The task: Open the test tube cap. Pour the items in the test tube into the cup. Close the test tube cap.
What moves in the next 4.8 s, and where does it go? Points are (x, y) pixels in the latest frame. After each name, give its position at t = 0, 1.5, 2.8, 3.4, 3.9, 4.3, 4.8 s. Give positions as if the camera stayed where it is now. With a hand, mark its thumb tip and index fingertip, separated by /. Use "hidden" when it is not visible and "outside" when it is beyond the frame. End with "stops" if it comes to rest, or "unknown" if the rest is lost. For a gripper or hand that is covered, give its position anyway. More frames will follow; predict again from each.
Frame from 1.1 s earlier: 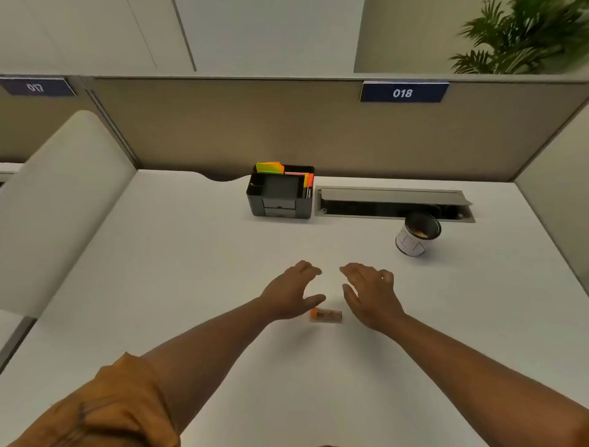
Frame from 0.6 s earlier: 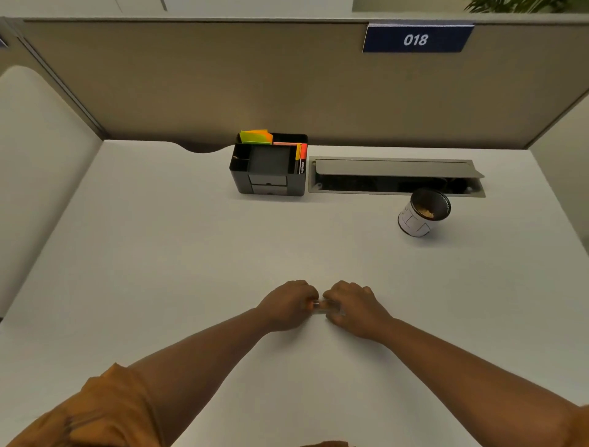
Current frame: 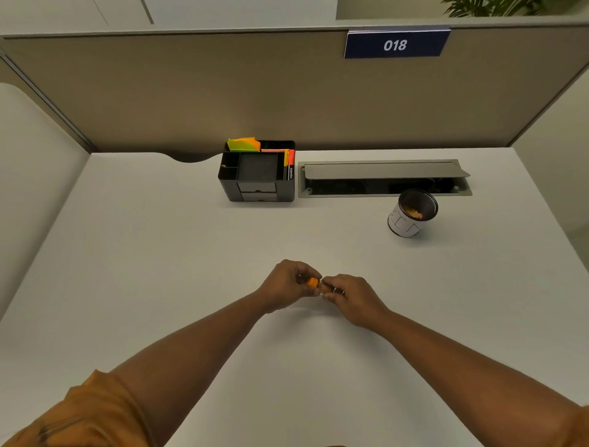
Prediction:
clear test tube: (331, 289) (433, 206) (428, 193) (426, 197) (432, 197) (426, 218) (343, 270)
orange test tube cap: (313, 282) (352, 262) (349, 250) (349, 250) (350, 250) (344, 251) (315, 267)
left hand: (318, 294)/(320, 281) (353, 269)/(353, 265) (353, 256)/(352, 252) (354, 256)/(352, 252) (354, 256)/(352, 252) (345, 255)/(347, 251) (318, 267)/(317, 261)
right hand: (326, 295)/(323, 295) (428, 215)/(431, 212) (419, 201)/(428, 188) (421, 203)/(429, 190) (429, 205)/(439, 196) (426, 226)/(433, 216) (350, 276)/(353, 264)

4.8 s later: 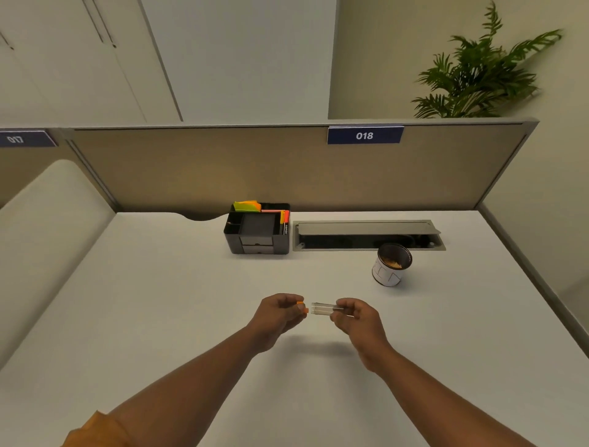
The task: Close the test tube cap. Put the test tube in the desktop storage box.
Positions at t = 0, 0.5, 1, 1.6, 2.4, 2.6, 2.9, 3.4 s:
clear test tube: (326, 309) (311, 323) (313, 325) (316, 326) (269, 239) (262, 230) (258, 226) (257, 227)
orange test tube cap: (302, 306) (295, 321) (298, 324) (304, 323) (256, 236) (250, 228) (248, 226) (245, 226)
left hand: (305, 308)/(304, 303) (294, 320)/(296, 314) (297, 323)/(299, 316) (304, 322)/(304, 317) (260, 305)/(265, 299) (257, 297)/(262, 288) (259, 295)/(262, 287) (260, 293)/(263, 284)
right hand: (333, 317)/(336, 306) (319, 331)/(321, 318) (323, 333)/(323, 323) (324, 337)/(325, 326) (276, 244)/(273, 237) (271, 233)/(268, 230) (266, 228)/(265, 222) (267, 231)/(269, 216)

